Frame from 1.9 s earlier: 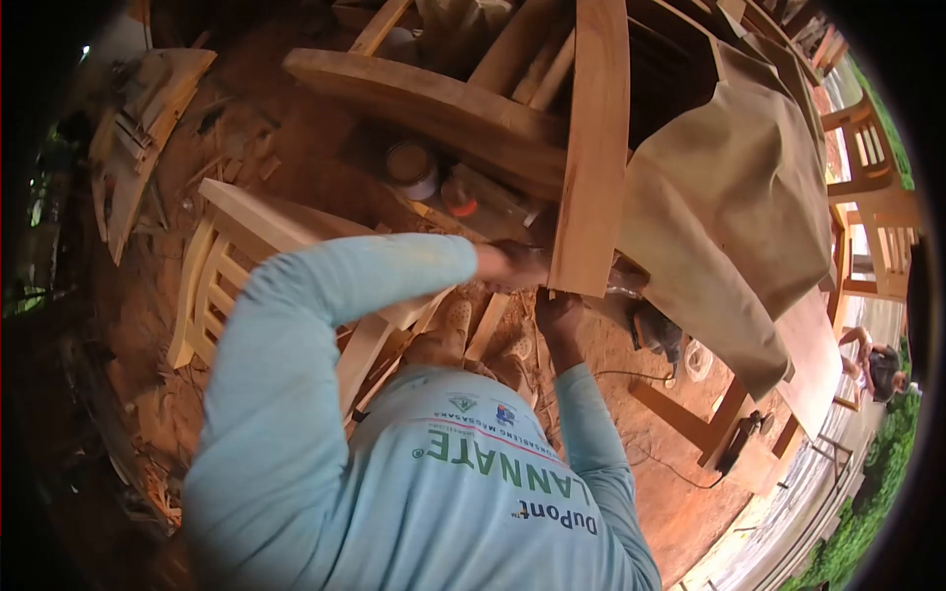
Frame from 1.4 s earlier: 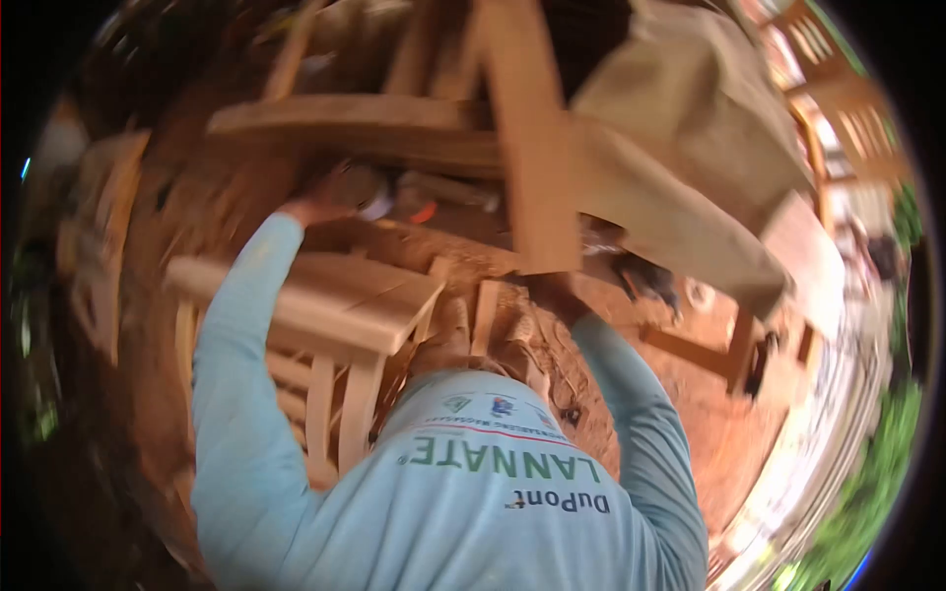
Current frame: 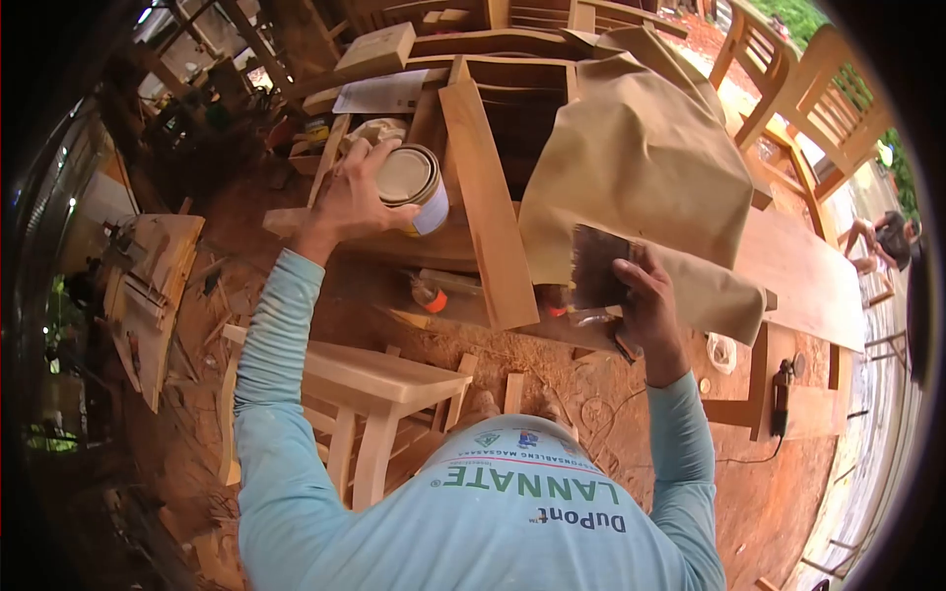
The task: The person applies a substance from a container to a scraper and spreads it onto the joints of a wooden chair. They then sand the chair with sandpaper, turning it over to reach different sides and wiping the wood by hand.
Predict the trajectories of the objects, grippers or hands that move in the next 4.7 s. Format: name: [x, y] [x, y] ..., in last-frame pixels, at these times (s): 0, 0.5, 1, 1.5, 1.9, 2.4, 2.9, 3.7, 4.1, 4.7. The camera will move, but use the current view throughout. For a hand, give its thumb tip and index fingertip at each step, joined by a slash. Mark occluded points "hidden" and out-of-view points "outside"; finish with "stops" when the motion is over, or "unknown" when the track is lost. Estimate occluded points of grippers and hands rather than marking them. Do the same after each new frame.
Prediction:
tin can of wood filler: [418, 197] [413, 194] [411, 193] [412, 194] [413, 193] [412, 178] [428, 253] [603, 365] [608, 345] [596, 330]
round metal can lid: [404, 174] [400, 179] [400, 179] [400, 179] [400, 177] [394, 165] [373, 225] [606, 360] [614, 342] [577, 311]
flat metal scraper: [600, 267] [460, 183] [454, 181] [451, 183] [452, 177] [526, 196] [676, 322] [618, 408] [587, 383] [576, 364]
left hand: [406, 207]/[396, 140] [408, 212]/[389, 142] [408, 212]/[390, 140] [408, 210]/[396, 141] [419, 207]/[396, 141] [419, 177]/[388, 130] [433, 287]/[421, 168] [621, 381]/[634, 332] [629, 362]/[633, 319] [611, 326]/[598, 292]
right hand: [619, 262]/[611, 238] [466, 171]/[481, 160] [459, 166]/[475, 155] [462, 171]/[471, 164] [464, 167]/[473, 162] [538, 202]/[550, 166] [693, 331]/[692, 311] [627, 410]/[625, 399] [596, 383]/[591, 379] [580, 358]/[581, 361]

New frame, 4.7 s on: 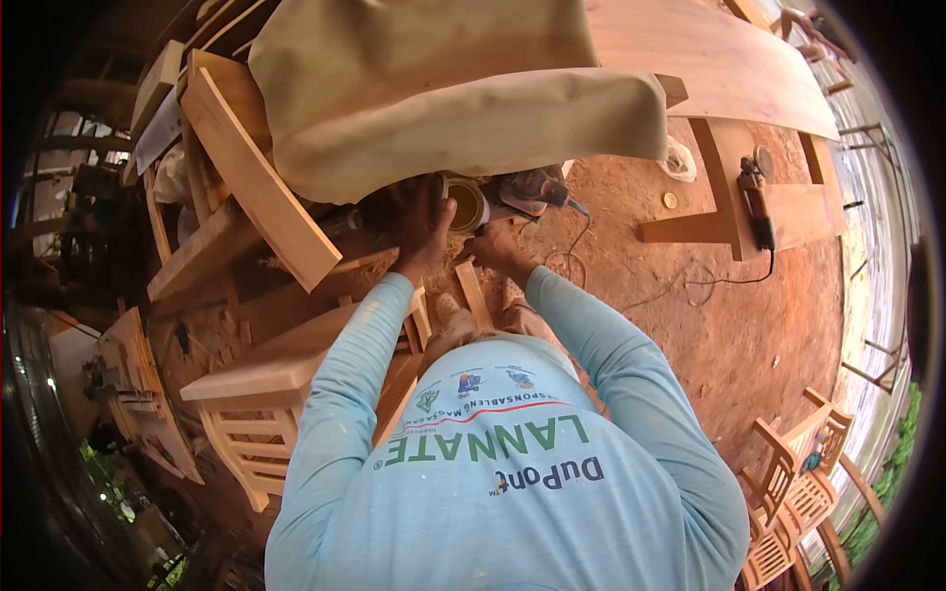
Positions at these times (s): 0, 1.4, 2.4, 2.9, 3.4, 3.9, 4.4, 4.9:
round metal can lid: [421, 204] [383, 233] stops
flat metal scraper: [467, 251] [593, 337] [554, 235] [538, 211] [563, 260] [636, 337] [598, 446] [505, 311]
flat wooden stick: [568, 168] [568, 168] [568, 168] [568, 176] [558, 204] [644, 245] [512, 339] [494, 220]
left hand: [456, 205]/[429, 173] [457, 294]/[457, 272] [587, 299]/[589, 291] [570, 268]/[572, 264] [576, 287]/[579, 282] [562, 321]/[560, 314] [499, 283]/[509, 295] [450, 244]/[472, 251]
right hand: [466, 245]/[475, 244] [610, 335]/[608, 323] [564, 221]/[563, 224] [551, 200]/[554, 204] [568, 233]/[567, 233] [633, 296]/[637, 294] [578, 407]/[578, 366] [487, 229]/[490, 208]

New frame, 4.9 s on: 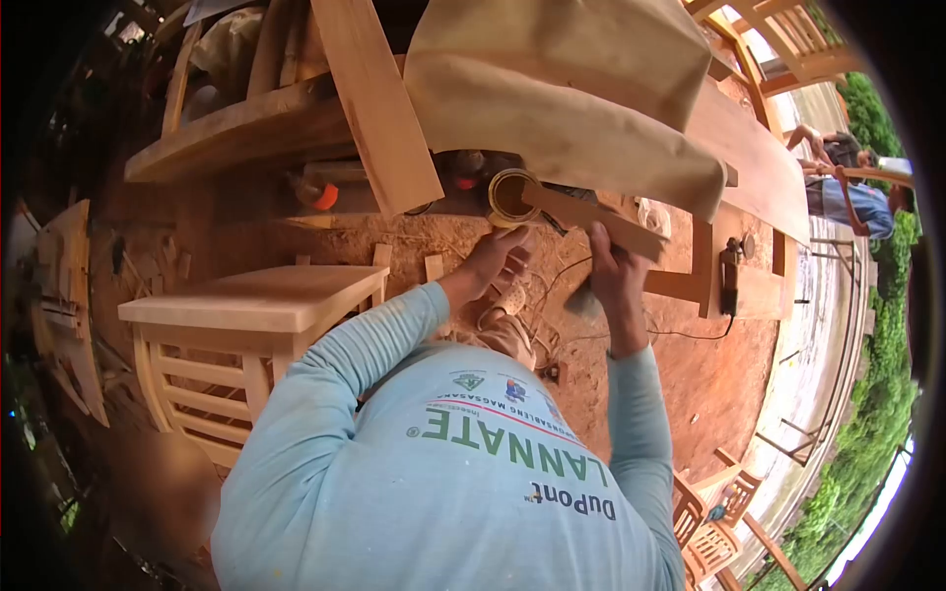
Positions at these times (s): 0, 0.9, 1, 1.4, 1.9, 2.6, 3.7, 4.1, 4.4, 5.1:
flat metal scraper: [585, 300] [604, 272] [597, 297] [587, 312] [583, 339] [580, 283] [531, 227] [541, 229] [545, 227] [570, 233]
flat wooden stick: [594, 220] [593, 228] [592, 237] [567, 232] [551, 245] [522, 247] [505, 223] [511, 217] [511, 219] [512, 204]
left hand: [526, 226]/[530, 241] [524, 240]/[526, 248] [541, 235]/[542, 244] [577, 231]/[574, 230] [560, 235]/[546, 234] [535, 242]/[523, 230] [505, 237]/[501, 225] [495, 236]/[504, 218] [492, 239]/[500, 218] [498, 219]/[502, 196]
right hand: [595, 225]/[600, 209] [619, 239]/[604, 243] [617, 253]/[601, 257] [605, 269]/[594, 270] [594, 296]/[574, 300] [587, 273]/[579, 267] [550, 224]/[540, 217] [556, 224]/[547, 216] [561, 228]/[554, 220] [585, 238]/[581, 220]

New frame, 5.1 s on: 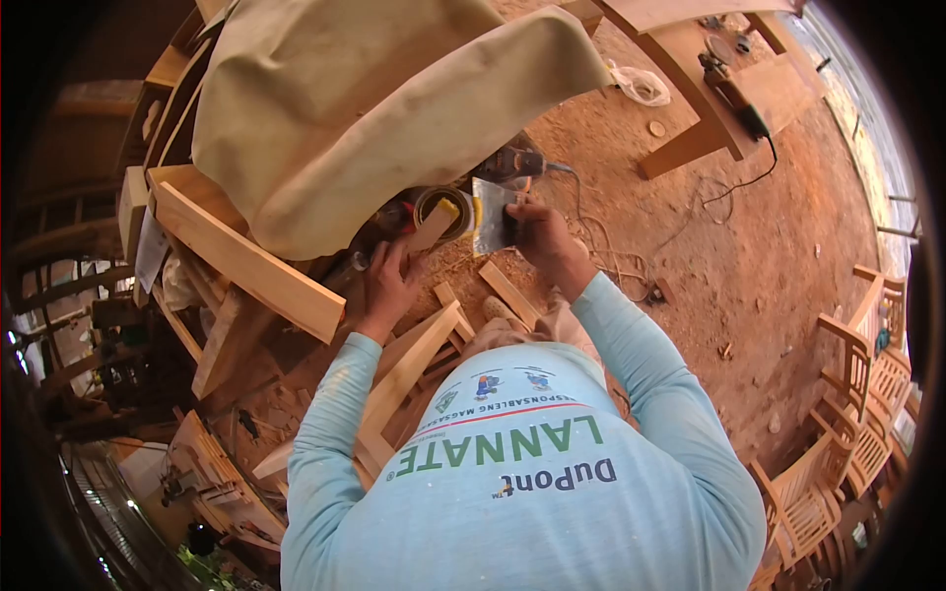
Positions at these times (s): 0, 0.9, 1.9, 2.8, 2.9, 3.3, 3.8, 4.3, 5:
flat metal scraper: [495, 216] [483, 229] [481, 242] [473, 212] [490, 201] [480, 239] [491, 227] [484, 214] [550, 235]
flat wooden stick: [426, 236] [444, 240] [438, 243] [443, 263] [442, 241] [441, 234] [439, 241] [437, 270] [374, 271]
left hand: [424, 260]/[412, 239] [429, 268]/[442, 236] [440, 264]/[441, 246] [451, 269]/[448, 245] [447, 268]/[440, 239] [442, 264]/[421, 225] [453, 265]/[430, 244] [454, 271]/[449, 249] [362, 304]/[356, 286]
right hand: [510, 209]/[497, 194] [499, 228]/[500, 216] [496, 235]/[494, 229] [495, 218]/[497, 203] [510, 207]/[510, 189] [501, 242]/[496, 230] [516, 230]/[509, 215] [507, 219]/[507, 209] [567, 239]/[566, 229]

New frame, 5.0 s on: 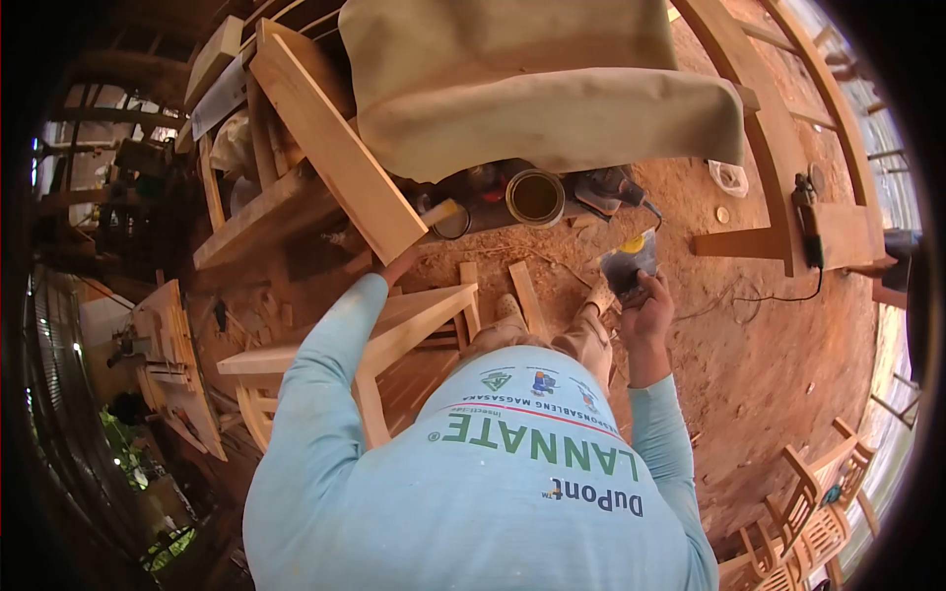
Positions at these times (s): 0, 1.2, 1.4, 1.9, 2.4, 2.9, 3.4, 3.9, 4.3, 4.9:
round metal can lid: [451, 220] [455, 220] [456, 221] [535, 197] [544, 197] [539, 198] [535, 199] stops
flat metal scraper: [630, 263] [616, 261] [618, 264] [630, 270] [637, 271] [643, 272] [645, 279] [632, 269] [603, 295] [552, 326]
flat wooden stick: [429, 220] [435, 200] stops
left hand: [410, 245]/[411, 226] [456, 239]/[460, 203] [460, 240]/[459, 200] [549, 225]/[538, 180] [567, 220]/[553, 177] [572, 206]/[557, 164] [544, 233]/[527, 196] [512, 377]/[512, 388] [490, 443]/[496, 452] [374, 455]/[357, 436]
right hand: [643, 273]/[645, 265] [632, 270]/[636, 259] [634, 273]/[637, 261] [647, 280]/[648, 267] [654, 282]/[655, 269] [654, 278]/[653, 267] [656, 284]/[650, 270] [641, 273]/[632, 251] [618, 294]/[599, 275] [561, 322]/[544, 305]

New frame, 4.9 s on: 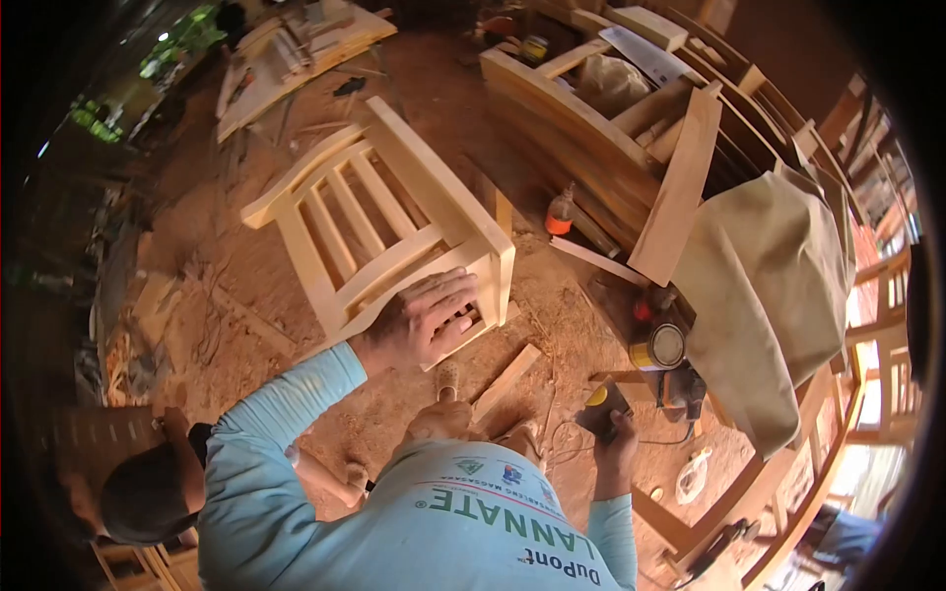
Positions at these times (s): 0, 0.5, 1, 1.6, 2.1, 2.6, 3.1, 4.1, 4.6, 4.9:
flat metal scraper: [603, 411] [582, 412] [575, 377] [507, 220] [505, 229] [473, 222] [503, 228] [516, 253] [526, 266] [524, 269]
left hand: [462, 320]/[476, 292] [475, 274]/[493, 228] [362, 117]/[342, 97] [364, 163]/[358, 142] stops
right hand: [615, 415]/[613, 395] [596, 418]/[599, 402] [593, 377]/[596, 360] [520, 213]/[522, 201] [517, 218]/[523, 212] [479, 243]/[478, 231] [506, 229]/[513, 227] [521, 252]/[529, 242] [538, 254]/[547, 245] [536, 258]/[546, 248]

